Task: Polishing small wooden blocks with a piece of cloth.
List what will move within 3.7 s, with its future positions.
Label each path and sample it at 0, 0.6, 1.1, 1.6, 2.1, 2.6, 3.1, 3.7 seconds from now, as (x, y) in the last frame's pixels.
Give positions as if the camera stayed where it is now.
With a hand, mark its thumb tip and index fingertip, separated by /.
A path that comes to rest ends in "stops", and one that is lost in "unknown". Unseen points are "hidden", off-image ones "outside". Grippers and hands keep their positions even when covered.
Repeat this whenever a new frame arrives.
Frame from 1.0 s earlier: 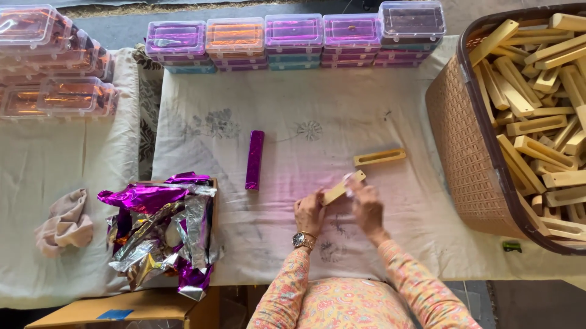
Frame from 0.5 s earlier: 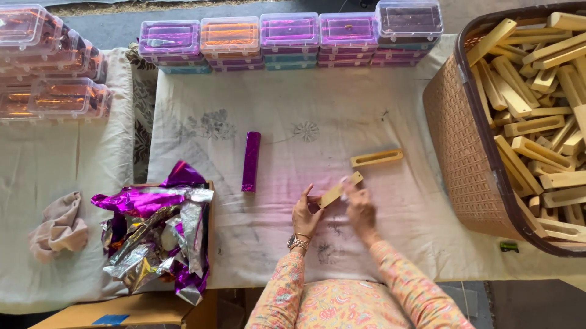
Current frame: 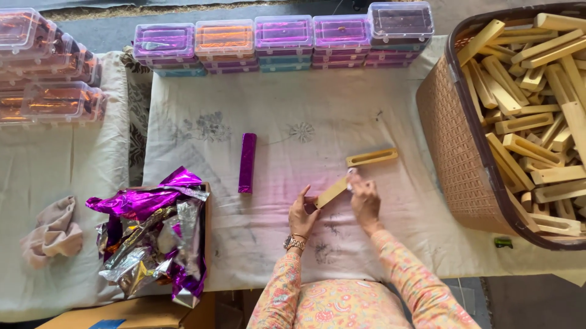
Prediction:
slotted wooden block: (372, 157) (372, 157) (372, 157) (372, 157) (372, 157) (374, 161) (342, 169) (331, 191)
small white-pink polishing cloth: (352, 176) (364, 182) (343, 194) (333, 207) (409, 168) (410, 184) stops
left hand: (320, 210)/(309, 184) (320, 202)/(319, 195) (314, 201)/(319, 206) (312, 202)/(316, 208) (307, 188)/(306, 194) (298, 206)/(292, 194) (317, 200)/(305, 179) (309, 201)/(312, 186)
right hand: (358, 191)/(348, 175) (367, 182)/(362, 167) (340, 196)/(336, 191) (332, 207)/(330, 201) (405, 175)/(407, 167) (371, 170)/(372, 149) (345, 175)/(349, 155) (346, 196)/(342, 181)

